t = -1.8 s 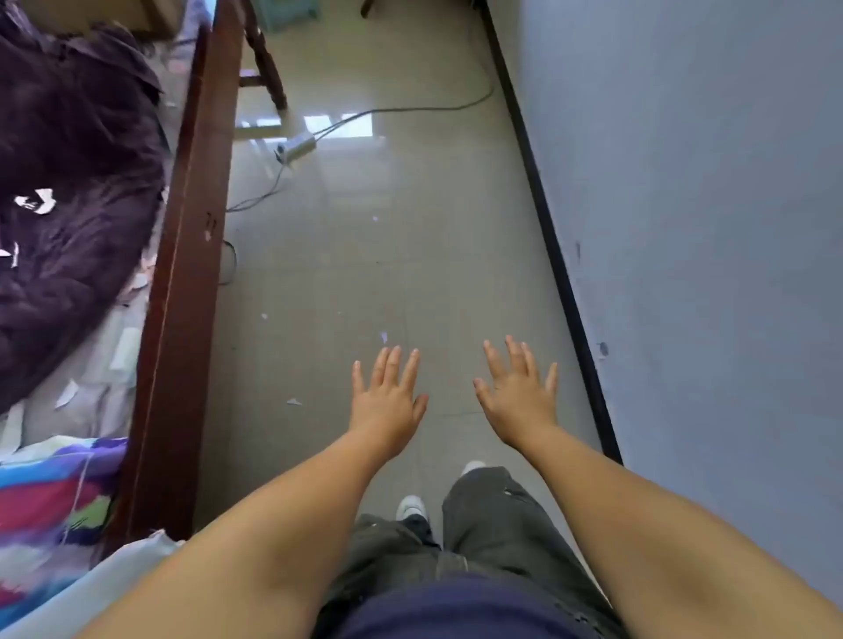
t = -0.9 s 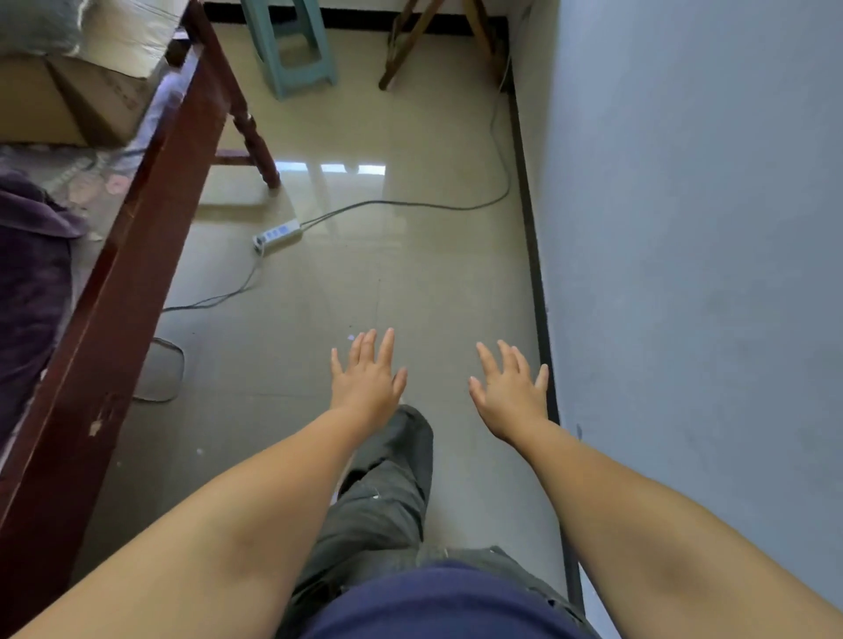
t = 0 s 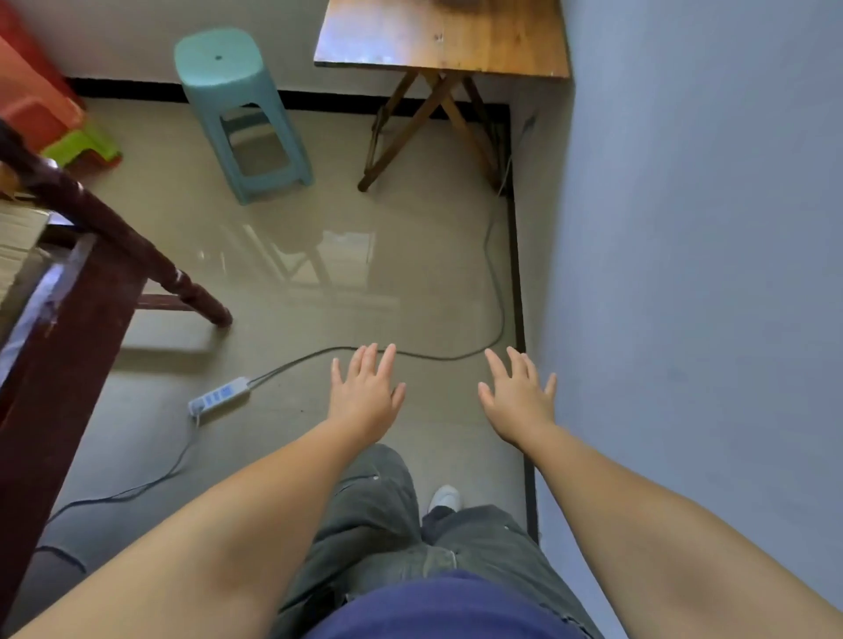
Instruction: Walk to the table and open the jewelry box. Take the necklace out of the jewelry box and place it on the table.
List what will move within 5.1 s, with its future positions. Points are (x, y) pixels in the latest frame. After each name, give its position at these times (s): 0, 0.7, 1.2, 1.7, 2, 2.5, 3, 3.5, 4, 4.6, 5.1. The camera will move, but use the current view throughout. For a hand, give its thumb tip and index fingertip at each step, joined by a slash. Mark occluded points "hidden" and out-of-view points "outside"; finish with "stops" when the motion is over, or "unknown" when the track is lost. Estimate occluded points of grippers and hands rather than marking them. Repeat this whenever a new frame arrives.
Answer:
left hand: (401, 376)/(388, 340) (427, 120)/(420, 101) (429, 15)/(419, 6) outside outside outside outside outside outside outside outside
right hand: (485, 379)/(492, 347) (475, 128)/(481, 114) (478, 21)/(481, 9) outside outside outside outside outside outside outside outside

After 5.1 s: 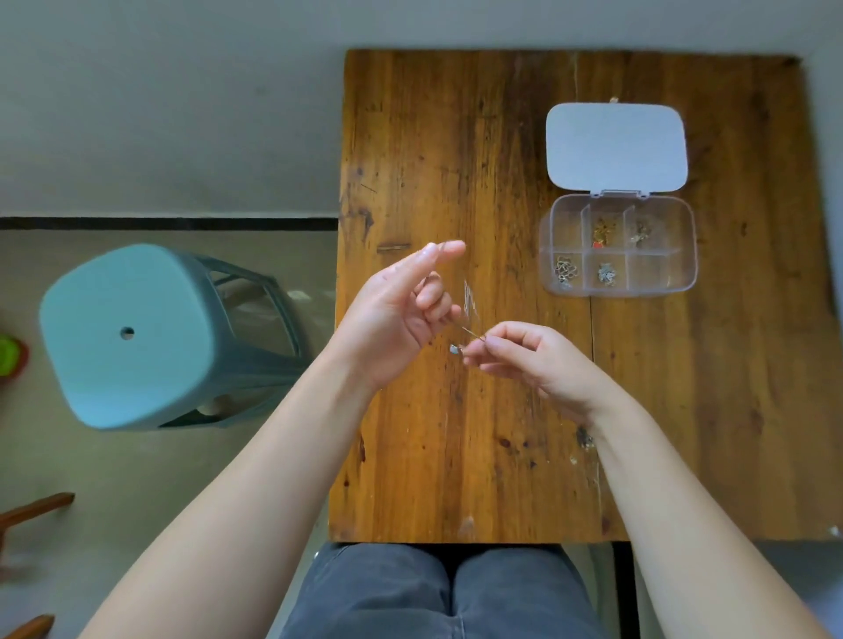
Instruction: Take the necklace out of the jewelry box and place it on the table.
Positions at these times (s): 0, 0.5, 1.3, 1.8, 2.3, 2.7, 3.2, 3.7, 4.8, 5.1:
silver necklace with pale pendant: (465, 332) (428, 335) (433, 384) (461, 337) stops
gold necklace with red pendant: (602, 233) (602, 233) (602, 233) (596, 243) (618, 233) (604, 278) (493, 379) (511, 397) stops
left hand: (439, 247)/(467, 254) (368, 252)/(370, 272) (438, 295)/(432, 288) (563, 287)/(558, 274) (569, 279)/(566, 243) (549, 254)/(546, 286) (499, 310)/(477, 315) (548, 299)/(558, 259) (567, 288)/(560, 285) (567, 285)/(562, 282)
right hand: (480, 339)/(467, 355) (497, 399)/(478, 402) (458, 427)/(456, 454) (611, 237)/(589, 230) (611, 229)/(601, 231) (650, 281)/(637, 286) (500, 439)/(498, 444) (630, 308)/(619, 313) (647, 228)/(634, 232) (619, 238)/(633, 221)

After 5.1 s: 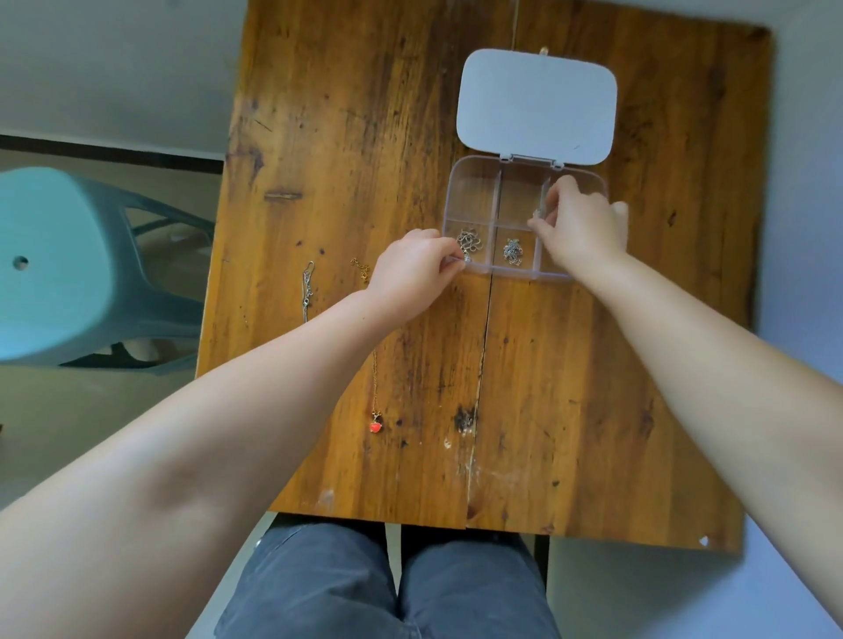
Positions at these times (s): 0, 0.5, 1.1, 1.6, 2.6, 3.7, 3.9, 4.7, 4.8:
thin necklace with flower pendant: (537, 215) (536, 211) (533, 206) (525, 233) (572, 209) (432, 371) stops
silver necklace with round white pendant: (469, 242) (469, 242) (469, 242) (469, 242) (469, 242) (469, 242) (469, 242) (472, 248) (494, 254)
left hand: (461, 257)/(460, 254) (460, 257)/(458, 254) (458, 255)/(457, 237) (459, 255)/(460, 253) (543, 213)/(533, 245) (433, 266)/(437, 249) (450, 259)/(451, 238) (454, 253)/(453, 231) (500, 266)/(507, 237)
right hand: (530, 212)/(550, 195) (536, 217)/(545, 209) (550, 178)/(545, 183) (527, 239)/(517, 207) (609, 191)/(604, 197) (514, 382)/(507, 351) (517, 247)/(495, 232) (488, 249)/(473, 248) (507, 247)/(494, 240)

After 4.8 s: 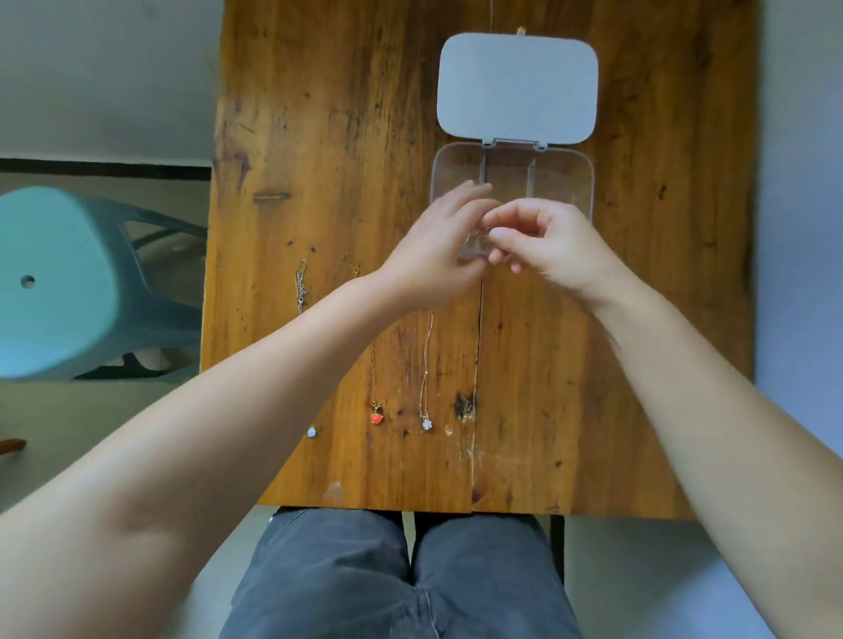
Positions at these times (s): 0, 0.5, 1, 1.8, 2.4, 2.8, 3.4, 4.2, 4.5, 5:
silver necklace with pale pendant: (300, 292) (300, 292) (300, 292) (300, 292) (300, 292) (300, 292) (300, 292) (300, 292) (300, 292) (303, 341)
silver necklace with round white pendant: (479, 240) (524, 346) (508, 360) (502, 356) stops
fine silver necklace with crystal pendant: (501, 236) (501, 236) (501, 236) (499, 237) (497, 248) (606, 236) (625, 315) (585, 347) (573, 334) (573, 334)
left hand: (487, 251)/(492, 223) (533, 278)/(505, 299) (512, 284)/(497, 289) (455, 247)/(457, 247) (456, 245)/(455, 247) (583, 246)/(570, 282) (595, 256)/(591, 292) (569, 286)/(573, 277) (428, 310)/(439, 310) (310, 424)/(302, 427)
right hand: (490, 232)/(477, 226) (526, 412)/(527, 404) (514, 424)/(513, 414) (515, 237)/(491, 221) (508, 246)/(489, 238) (629, 201)/(620, 173) (633, 358)/(625, 362) (584, 414)/(579, 419) (541, 364)/(532, 370) (315, 364)/(312, 364)

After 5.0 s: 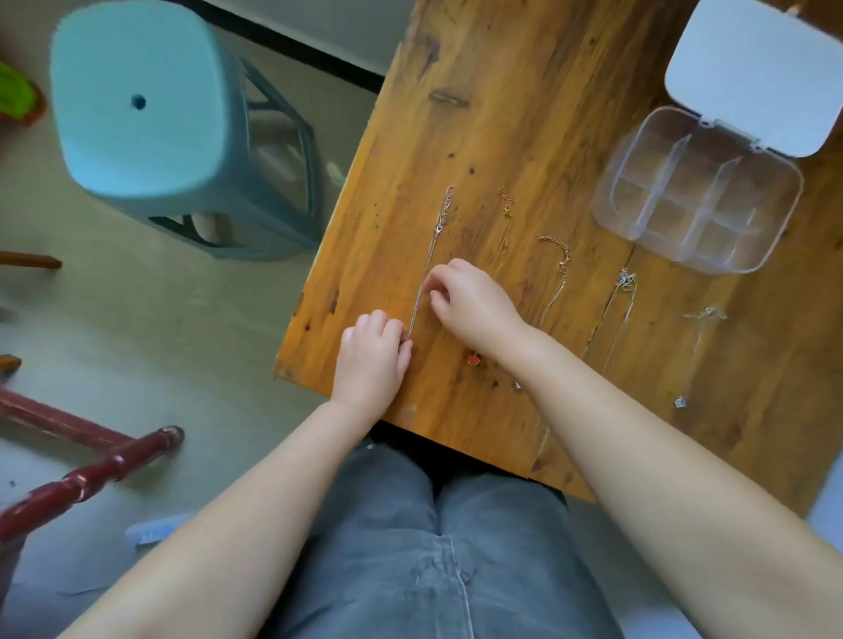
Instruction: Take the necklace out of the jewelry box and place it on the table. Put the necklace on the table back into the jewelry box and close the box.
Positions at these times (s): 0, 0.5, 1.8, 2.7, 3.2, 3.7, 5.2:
silver necklace with pale pendant: (429, 261) (463, 247) (642, 161) stops
silver necklace with round white pendant: (623, 314) (623, 314) (623, 314) (623, 314) (623, 314) (640, 285) (626, 217)
left hand: (404, 343)/(396, 344) (429, 229)/(428, 237) (469, 357)/(461, 354) (727, 148)/(727, 151) (621, 290)/(634, 260) (650, 213)/(656, 221) (717, 322)/(709, 318)
right hand: (438, 287)/(429, 286) (500, 240)/(494, 251) (513, 314)/(494, 311) (804, 140)/(799, 139) (696, 299)/(685, 282) (635, 298)/(622, 301) (699, 367)/(732, 347)

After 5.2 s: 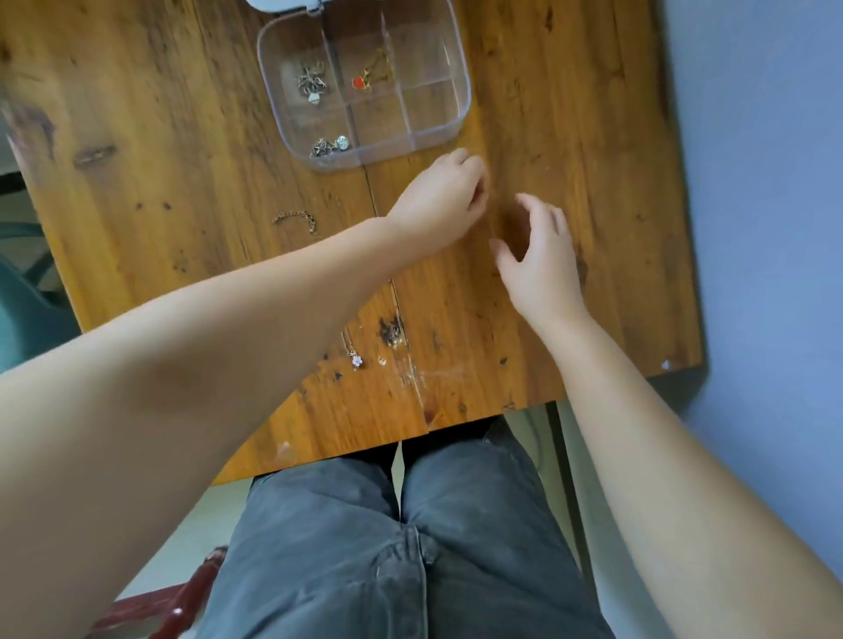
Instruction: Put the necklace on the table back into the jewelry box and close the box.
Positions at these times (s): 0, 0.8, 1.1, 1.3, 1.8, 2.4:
thin necklace with flower pendant: (348, 343) (348, 343) (348, 343) (316, 283) (412, 282) (609, 212)
left hand: (478, 185)/(475, 184) (318, 77)/(334, 78) (292, 229)/(291, 197) (281, 210)/(281, 210) (365, 152)/(371, 158) (581, 103)/(587, 100)
right hand: (494, 236)/(513, 196) (405, 95)/(386, 87) (375, 319)/(373, 303) (350, 356)/(363, 339) (468, 316)/(472, 308) (600, 295)/(599, 295)

